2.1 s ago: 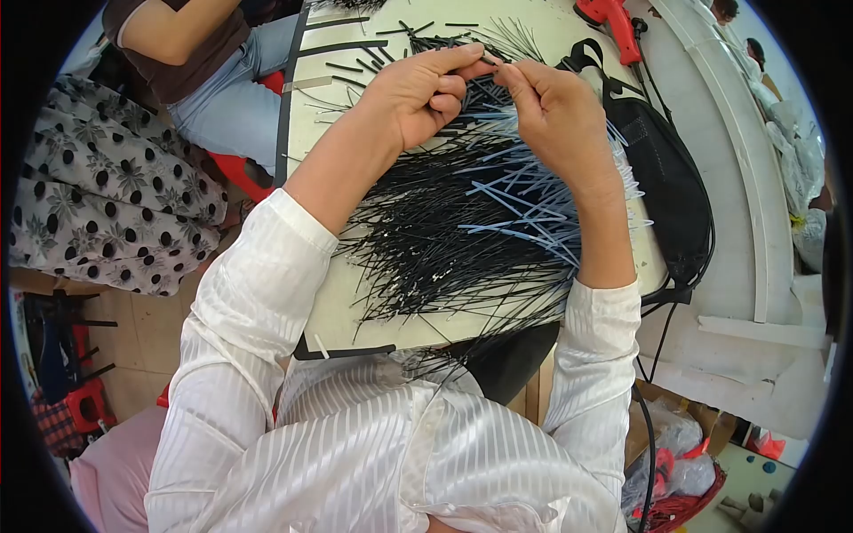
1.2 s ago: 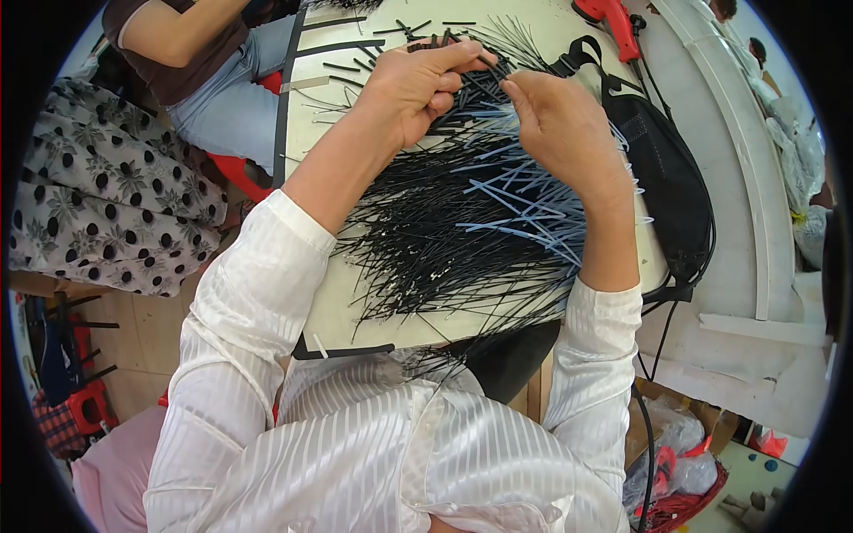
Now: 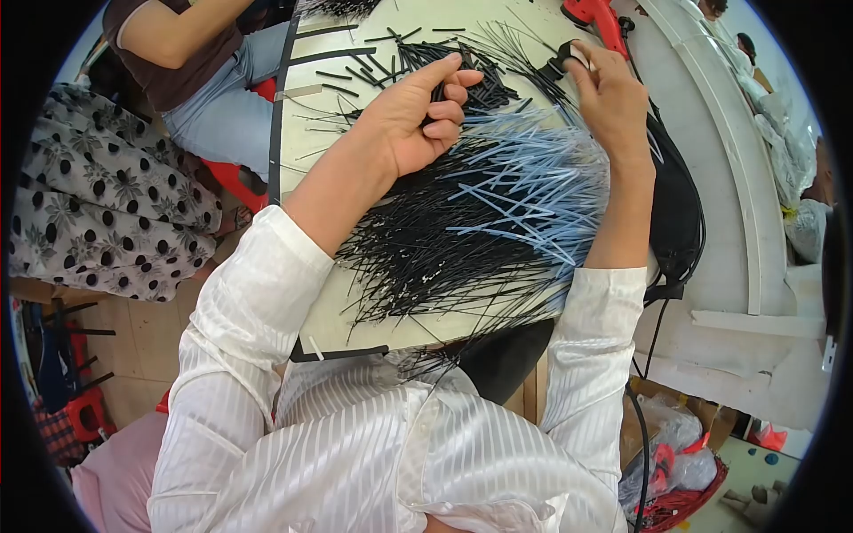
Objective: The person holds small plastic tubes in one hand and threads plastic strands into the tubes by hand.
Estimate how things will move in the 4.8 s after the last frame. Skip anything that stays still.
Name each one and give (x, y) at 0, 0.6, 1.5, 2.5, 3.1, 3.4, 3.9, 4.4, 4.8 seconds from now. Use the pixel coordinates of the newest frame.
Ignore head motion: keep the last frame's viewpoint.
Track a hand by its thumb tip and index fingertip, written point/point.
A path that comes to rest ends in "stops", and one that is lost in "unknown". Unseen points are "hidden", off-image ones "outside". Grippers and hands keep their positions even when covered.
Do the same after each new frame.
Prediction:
handful of short black tubes: (435, 104) (458, 130) (432, 123) (434, 92) (430, 94) (433, 114) (395, 98) (410, 108) (408, 110)
thin black strand with blue end: hidden (528, 76) (523, 65) (500, 83) (502, 58) (508, 56) (487, 67) (487, 71) (493, 73)
short black tube: hidden hidden hidden hidden (461, 71) (477, 67) (432, 41) (461, 57) (452, 60)
left hand: (460, 59)/(472, 75) (502, 96)/(510, 112) (477, 75)/(493, 82) (434, 62)/(450, 60) (430, 61)/(446, 58) (457, 66)/(475, 68) (414, 31)/(432, 39) (434, 42)/(454, 54) (437, 49)/(452, 61)
right hand: (571, 64)/(569, 55) (560, 92)/(551, 96) (531, 84)/(544, 86) (476, 99)/(487, 112) (492, 95)/(501, 105) (496, 87)/(505, 102) (518, 84)/(508, 100) (502, 91)/(498, 106) (515, 84)/(514, 82)

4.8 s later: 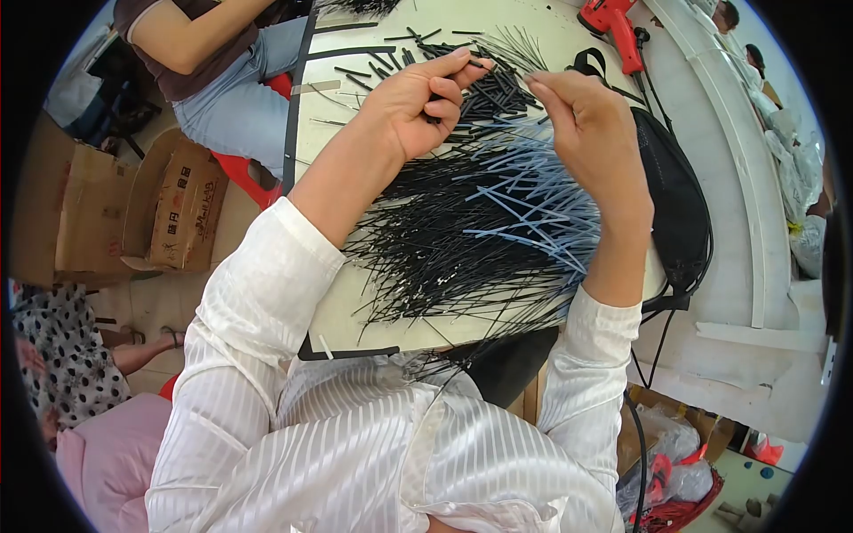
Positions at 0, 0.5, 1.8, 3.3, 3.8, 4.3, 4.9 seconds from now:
handful of short black tubes: (431, 109) (430, 109) (432, 108) (429, 109) (441, 121) (430, 103) (444, 123)
thin black strand with blue end: (517, 77) (523, 96) (522, 90) (514, 81) (511, 86) (536, 75) (532, 93)
short black tube: (477, 63) (480, 66) (479, 64) (476, 61) (498, 77) hidden hidden
left hand: (462, 51)/(477, 63) (462, 50)/(480, 64) (463, 51)/(476, 60) (461, 50)/(468, 61) (481, 61)/(482, 74) (470, 45)/(472, 57) (484, 55)/(494, 67)
right hand: (540, 89)/(538, 88) (550, 117)/(553, 119) (544, 109)/(561, 126) (535, 97)/(544, 108) (525, 95)/(536, 100) (536, 83)/(549, 70) (536, 98)/(539, 109)

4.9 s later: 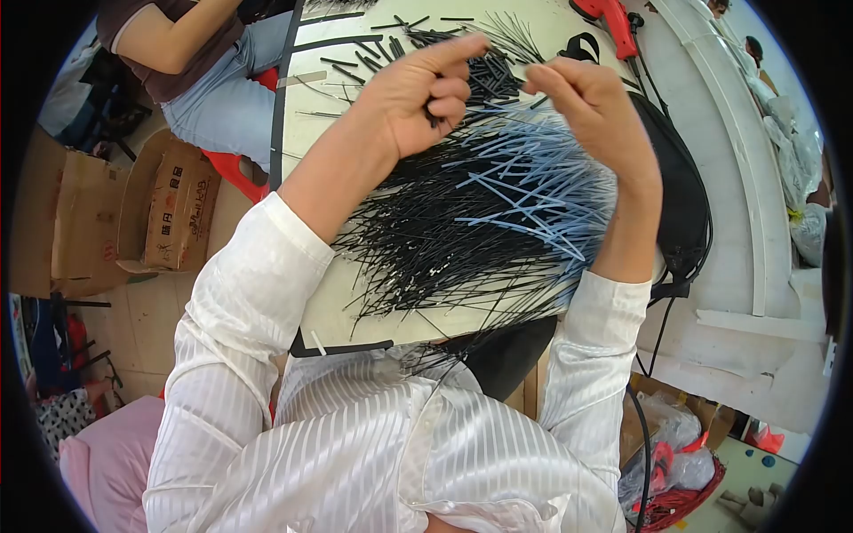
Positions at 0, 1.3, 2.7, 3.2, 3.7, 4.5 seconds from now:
thin black strand with blue end: (522, 76) (584, 76) hidden hidden hidden hidden
thin black strand with blue end: hidden hidden (629, 122) (644, 93) (646, 99) (606, 49)
left hand: (471, 38)/(483, 51) (461, 41)/(476, 53) (464, 72)/(472, 75) unknown
right hand: (527, 80)/(531, 92) (605, 83)/(602, 77) (631, 126)/(626, 122) (661, 111)/(647, 109) (654, 77)/(636, 83) (651, 53)/(622, 47)

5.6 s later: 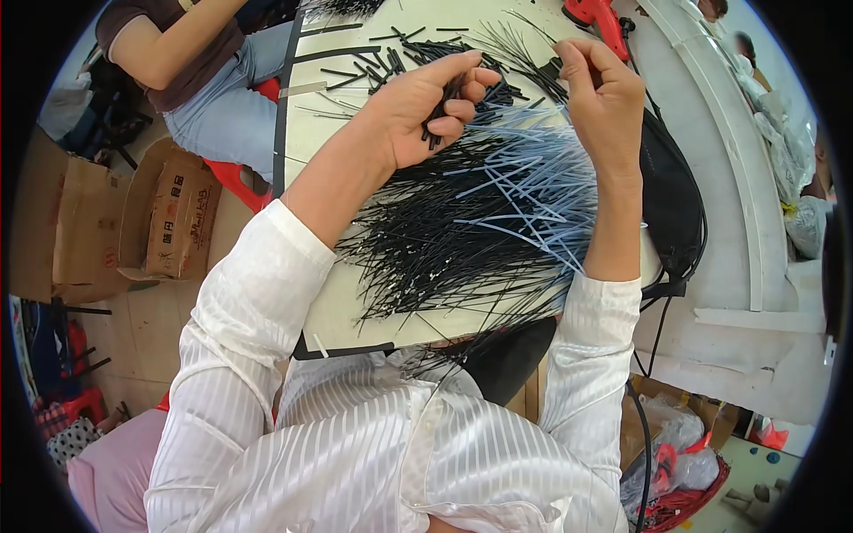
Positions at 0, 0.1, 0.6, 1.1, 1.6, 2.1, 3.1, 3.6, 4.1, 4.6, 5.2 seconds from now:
handful of short black tubes: (440, 111) (438, 105) (443, 129) (427, 137) (418, 117) (418, 119) (421, 121) (418, 122) (418, 123) (428, 128) (430, 135)
thin black strand with blue end: (541, 31) (560, 30) (513, 67) (498, 67) (507, 68) (504, 66) (495, 63) (498, 77) (500, 68) (510, 47) (502, 77)
short black tube: hidden hidden (492, 66) (480, 73) (459, 61) (461, 61) (462, 60) (468, 60) (474, 62) (483, 51) (493, 73)
left hand: (472, 62)/(493, 67) (470, 61)/(492, 68) (488, 69)/(504, 77) (475, 78)/(485, 89) (444, 60)/(462, 68) (441, 56)/(459, 65) (442, 54)/(462, 66) (450, 53)/(460, 65) (457, 54)/(460, 65) (460, 50)/(465, 59) (477, 61)/(475, 72)
right hand: (545, 55)/(547, 50) (546, 59)/(546, 56) (492, 83)/(490, 88) (498, 91)/(495, 94) (531, 81)/(525, 101) (527, 79)/(525, 101) (514, 76)/(510, 86) (516, 95)/(513, 91) (516, 88)/(515, 84) (525, 91)/(529, 90) (510, 90)/(519, 90)

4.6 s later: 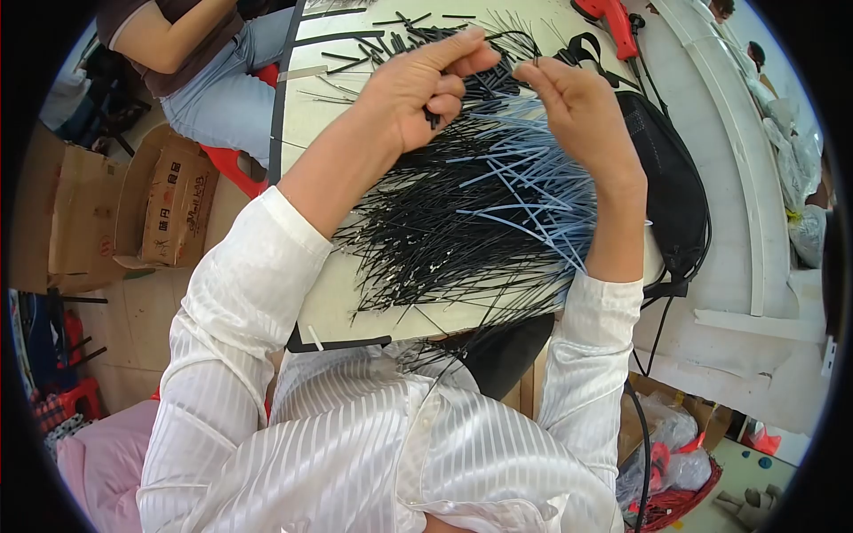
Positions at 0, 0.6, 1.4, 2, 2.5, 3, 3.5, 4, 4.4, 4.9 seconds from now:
handful of short black tubes: (432, 115) (434, 121) (428, 94) (426, 103) (418, 95) (421, 98) (424, 100) (427, 109) (429, 117) (437, 127)
thin black strand with blue end: (520, 35) (511, 65) (561, 25) hidden hidden hidden hidden hidden hidden hidden
thin black strand with blue end: hidden hidden hidden hidden hidden (502, 116) (519, 104) (544, 95) (541, 122) (515, 86)
short black tube: (492, 37) (501, 60) hidden hidden hidden hidden hidden hidden hidden hidden
left hand: (468, 35)/(472, 45) (486, 47)/(483, 58) (452, 28)/(470, 47) (444, 49)/(463, 50) (433, 42)/(451, 43) unknown
right hand: (534, 80)/(538, 79) (519, 78)/(528, 79) (593, 58)/(591, 59) (551, 103)/(536, 93) (546, 111)/(533, 108) (537, 115)/(535, 116) (551, 88)/(543, 90) (576, 82)/(565, 91) (570, 119)/(565, 130) (557, 92)/(549, 104)

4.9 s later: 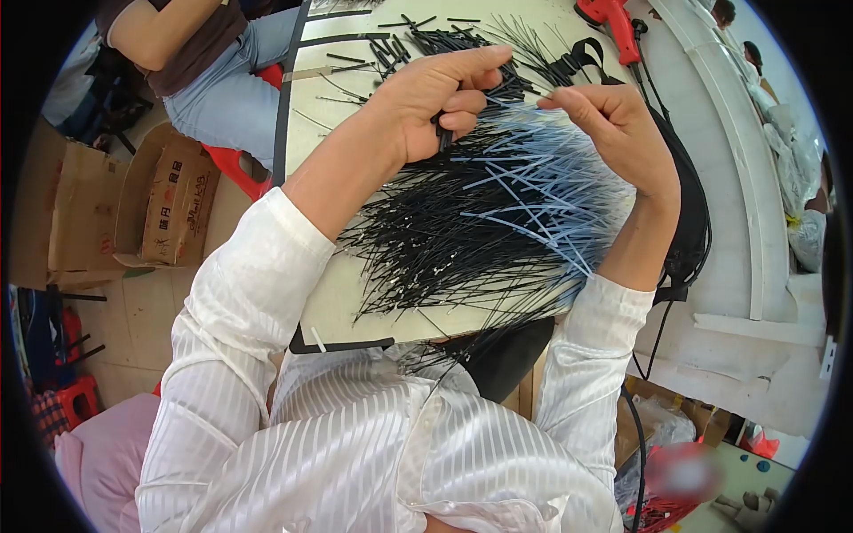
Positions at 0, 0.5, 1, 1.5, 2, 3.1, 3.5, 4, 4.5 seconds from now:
handful of short black tubes: (443, 131) (436, 122) (442, 130) (444, 133) (442, 89) (435, 123) (425, 94) (423, 97) (424, 106)
thin black strand with blue end: (520, 91) (492, 79) (523, 70) (516, 68) (489, 88) (507, 69) (511, 58) stops
short black tube: hidden hidden hidden hidden hidden (474, 52) (466, 35) (471, 34) (471, 41)
left hand: (493, 52)/(499, 66) (488, 40)/(500, 53) (510, 65)/(519, 66) (497, 52)/(506, 61) (447, 52)/(459, 49) (483, 55)/(497, 63) (452, 31)/(471, 41) (454, 32)/(466, 42) (454, 34)/(463, 47)
right hand: (561, 97)/(553, 109) (576, 102)/(569, 114) (539, 88)/(554, 104) (523, 76)/(538, 91) (473, 115)/(489, 121) (516, 87)/(522, 101) (542, 76)/(540, 94) (542, 77)/(542, 94) (528, 79)/(533, 92)

